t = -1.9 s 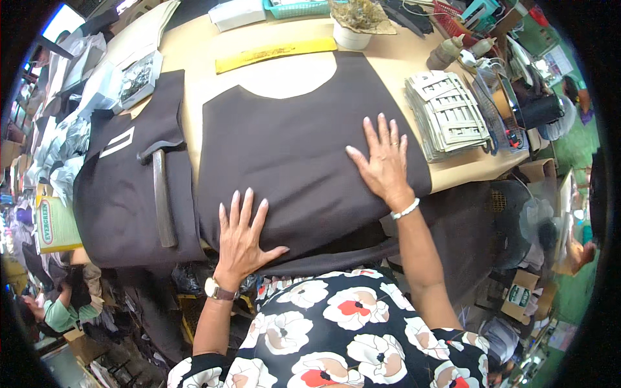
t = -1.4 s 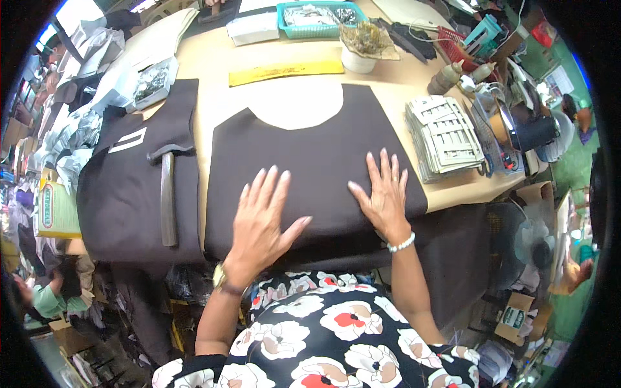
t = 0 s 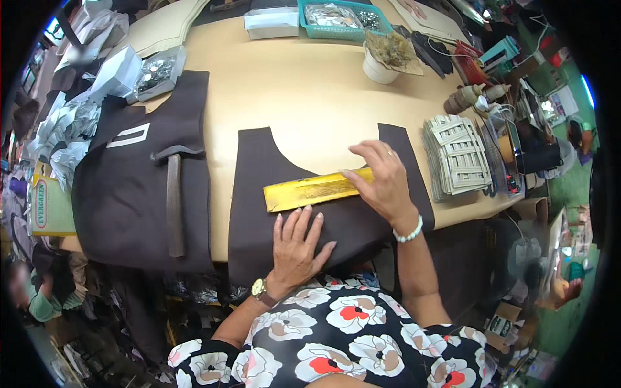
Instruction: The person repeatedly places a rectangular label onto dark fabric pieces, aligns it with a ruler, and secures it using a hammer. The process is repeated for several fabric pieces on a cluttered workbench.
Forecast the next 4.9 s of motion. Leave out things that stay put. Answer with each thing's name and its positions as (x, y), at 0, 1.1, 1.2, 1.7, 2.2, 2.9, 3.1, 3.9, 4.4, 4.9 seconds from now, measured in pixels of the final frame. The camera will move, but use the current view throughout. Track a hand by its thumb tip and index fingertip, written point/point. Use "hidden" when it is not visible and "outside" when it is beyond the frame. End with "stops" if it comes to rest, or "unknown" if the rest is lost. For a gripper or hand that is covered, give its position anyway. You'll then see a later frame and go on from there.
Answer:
yellow ruler: (320, 189) (329, 154) stops
left hand: (330, 245)/(320, 215) (270, 180)/(251, 153) (267, 180)/(250, 153) (272, 192)/(261, 171) (364, 212)/(329, 169) (304, 193)/(270, 156) (279, 190)/(259, 164) (279, 193)/(263, 169) stops
right hand: (353, 171)/(362, 153) (401, 157)/(406, 145) (401, 158)/(406, 146) (386, 178)/(391, 161) (323, 215)/(319, 181) (369, 182)/(390, 153) (381, 175)/(392, 157) stops

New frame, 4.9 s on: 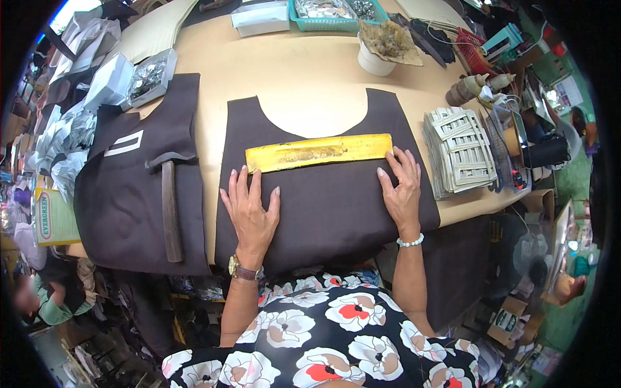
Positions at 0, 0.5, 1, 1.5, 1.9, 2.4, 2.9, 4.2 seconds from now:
right hand: (381, 172)/(389, 154) (380, 171)/(388, 153) (381, 172)/(389, 154) (379, 171)/(389, 154) (381, 171)/(389, 154) (380, 171)/(389, 154) (381, 167)/(389, 153) (489, 144)/(489, 141)

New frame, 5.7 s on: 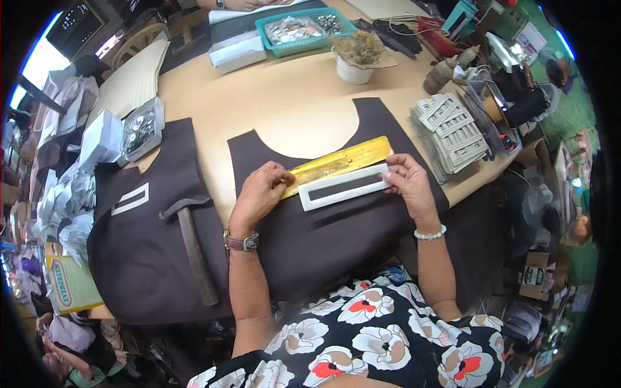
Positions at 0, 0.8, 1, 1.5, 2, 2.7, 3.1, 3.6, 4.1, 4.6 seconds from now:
yellow ruler: (335, 164) (335, 164) (335, 164) (335, 164) (335, 164) (335, 164) (335, 164) (335, 164) (329, 163) (293, 106)
left hand: (283, 186)/(289, 179) (295, 204)/(291, 179) (295, 203)/(290, 180) (293, 205)/(288, 180) (293, 203)/(293, 190) (281, 225)/(295, 205) (280, 220)/(300, 199) (281, 231)/(296, 209) (272, 228)/(260, 209) (271, 223)/(249, 209)
right hand: (386, 171)/(387, 158) (372, 176)/(376, 159) (377, 176)/(383, 158) (374, 175)/(382, 161) (373, 183)/(367, 177) (316, 215)/(320, 186) (367, 174)/(373, 158) (343, 211)/(343, 194) (349, 174)/(348, 160) (346, 120)/(357, 106)

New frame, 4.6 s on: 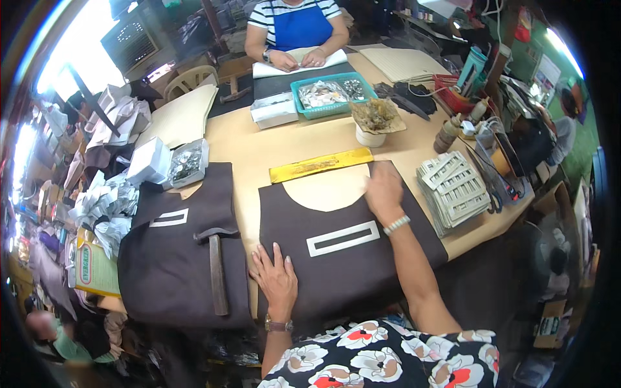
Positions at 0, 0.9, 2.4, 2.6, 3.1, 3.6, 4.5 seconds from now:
dark brown fabric piece: (344, 257) (135, 351) (183, 265) (185, 244) (184, 239) stops
white rectangular slotted label: (343, 239) (107, 320) (176, 239) (176, 215) (177, 207) (172, 210) (172, 210)
left hand: (289, 260)/(273, 244) (72, 327)/(45, 305) (150, 237)/(151, 223) (147, 218)/(147, 203) (180, 218)/(167, 202) (201, 209)/(188, 198) (205, 208)/(189, 198)
right hand: (367, 179)/(378, 166) (200, 310)/(197, 244) (239, 225)/(237, 195) (235, 199)/(237, 169) (233, 178)/(240, 156) (244, 234)/(239, 226) (239, 271)/(234, 263)

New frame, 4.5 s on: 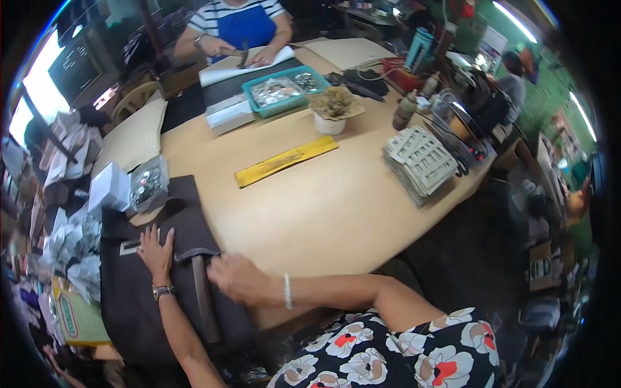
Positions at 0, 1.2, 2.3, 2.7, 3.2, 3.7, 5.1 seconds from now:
dark brown fabric piece: (451, 247) (451, 247) (451, 247) (451, 247) (456, 254) (448, 265) (384, 223)
left hand: (172, 232)/(153, 225) (271, 192)/(269, 159) (410, 259)/(402, 247) (399, 244)/(397, 238) (411, 232)/(402, 232) (418, 276)/(406, 282) (247, 236)/(221, 194)
right hand: (225, 289)/(218, 282) (335, 363)/(322, 357) (433, 241)/(444, 230) (451, 242)/(462, 238) (454, 242)/(462, 239) (454, 255)/(462, 253) (462, 184)/(482, 163)

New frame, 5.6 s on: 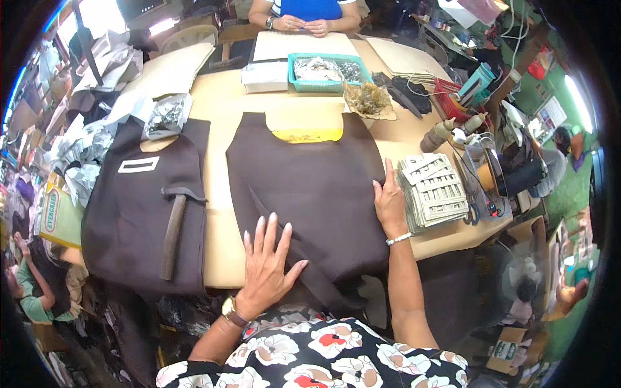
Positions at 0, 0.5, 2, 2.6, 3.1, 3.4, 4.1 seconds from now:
dark brown fabric piece: (306, 199) (305, 201) (307, 231) (298, 230) stops
yellow ruler: (307, 135) (307, 135) (307, 135) (301, 136) (288, 111) (297, 187) (308, 204)
left hand: (293, 254)/(280, 218) (306, 252)/(288, 216) (303, 275)/(290, 237) (331, 292)/(319, 253) (331, 292)/(320, 253) (330, 291)/(319, 252) (258, 228)/(247, 208)
right hand: (377, 184)/(393, 159) (394, 240)/(416, 223) (408, 247)/(410, 240) (308, 139)/(311, 129) (295, 111)/(306, 109) (313, 167)/(315, 159) (375, 213)/(378, 198)

